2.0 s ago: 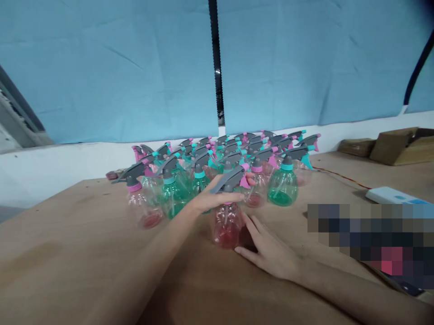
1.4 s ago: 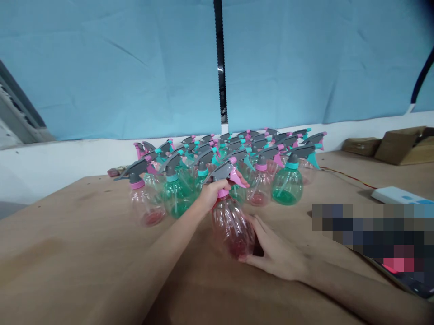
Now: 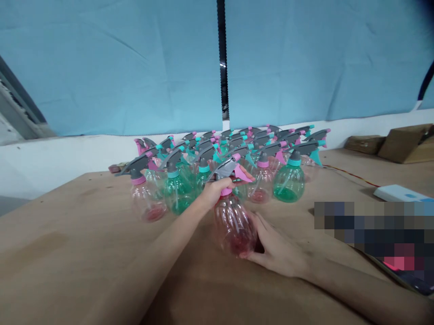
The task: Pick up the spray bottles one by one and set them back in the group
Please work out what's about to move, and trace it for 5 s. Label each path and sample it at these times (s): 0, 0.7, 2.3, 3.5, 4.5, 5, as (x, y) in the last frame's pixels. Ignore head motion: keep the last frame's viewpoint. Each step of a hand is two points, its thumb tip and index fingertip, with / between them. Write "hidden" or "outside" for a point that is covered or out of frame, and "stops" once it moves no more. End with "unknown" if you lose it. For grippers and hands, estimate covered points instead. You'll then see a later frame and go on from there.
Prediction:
pink spray bottle: (234, 215) (239, 221) (322, 173) stops
left hand: (235, 186)/(249, 177) (248, 195)/(263, 187) (243, 257)/(253, 235) (237, 249)/(238, 221) (150, 142)/(155, 138) (140, 146)/(137, 152)
right hand: (242, 254)/(238, 210) (242, 262)/(240, 206) (318, 177)/(336, 161) unknown

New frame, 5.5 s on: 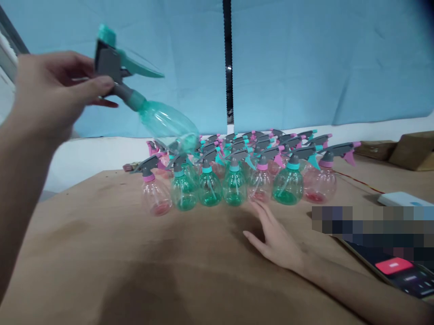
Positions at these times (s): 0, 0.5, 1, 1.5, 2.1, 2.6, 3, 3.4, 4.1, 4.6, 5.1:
green spray bottle: (188, 177) (237, 211) (238, 216) (237, 216) (236, 216) (236, 217) (236, 216) (229, 211) (231, 215) (228, 220) (141, 235)
right hand: (250, 231)/(248, 202) (245, 247)/(251, 199) (245, 253)/(248, 202) (245, 256)/(248, 203) (245, 257)/(248, 204) (245, 258)/(247, 204) (246, 263)/(247, 204) (248, 243)/(237, 219) (250, 243)/(237, 222) (248, 242)/(238, 225) (246, 242)/(240, 226)

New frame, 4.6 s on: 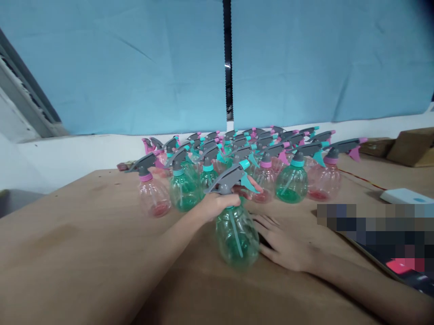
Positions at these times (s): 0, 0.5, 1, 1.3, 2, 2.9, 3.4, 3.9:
green spray bottle: (235, 222) (138, 241) (138, 210) (147, 198) (151, 190) stops
left hand: (240, 202)/(242, 206) (149, 221)/(147, 209) (135, 196)/(136, 190) (142, 186)/(144, 181) (191, 206)/(189, 182) (236, 248)/(237, 222) unknown

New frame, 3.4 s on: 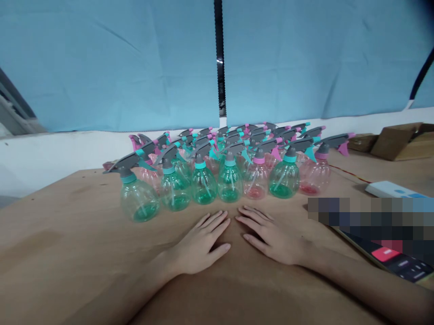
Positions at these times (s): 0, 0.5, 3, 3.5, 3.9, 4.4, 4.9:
green spray bottle: hidden hidden (170, 148) (157, 110) (219, 156) (227, 196) (229, 200)

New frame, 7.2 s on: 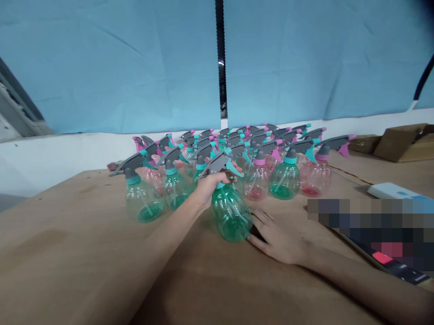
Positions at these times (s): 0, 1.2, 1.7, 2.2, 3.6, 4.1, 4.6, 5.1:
green spray bottle: (230, 203) (230, 203) (220, 212) (176, 209) (175, 184) stops
left hand: (230, 180)/(238, 171) (229, 180)/(236, 171) (231, 193)/(246, 178) (183, 201)/(172, 185) (180, 188)/(158, 168) (240, 235)/(239, 210) (238, 239)/(239, 216) unknown

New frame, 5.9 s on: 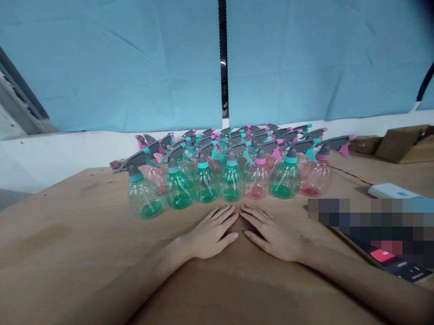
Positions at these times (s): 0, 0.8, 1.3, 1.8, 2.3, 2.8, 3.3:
pink spray bottle: hidden hidden (203, 143) (203, 132) (225, 137) (231, 195) (232, 194)

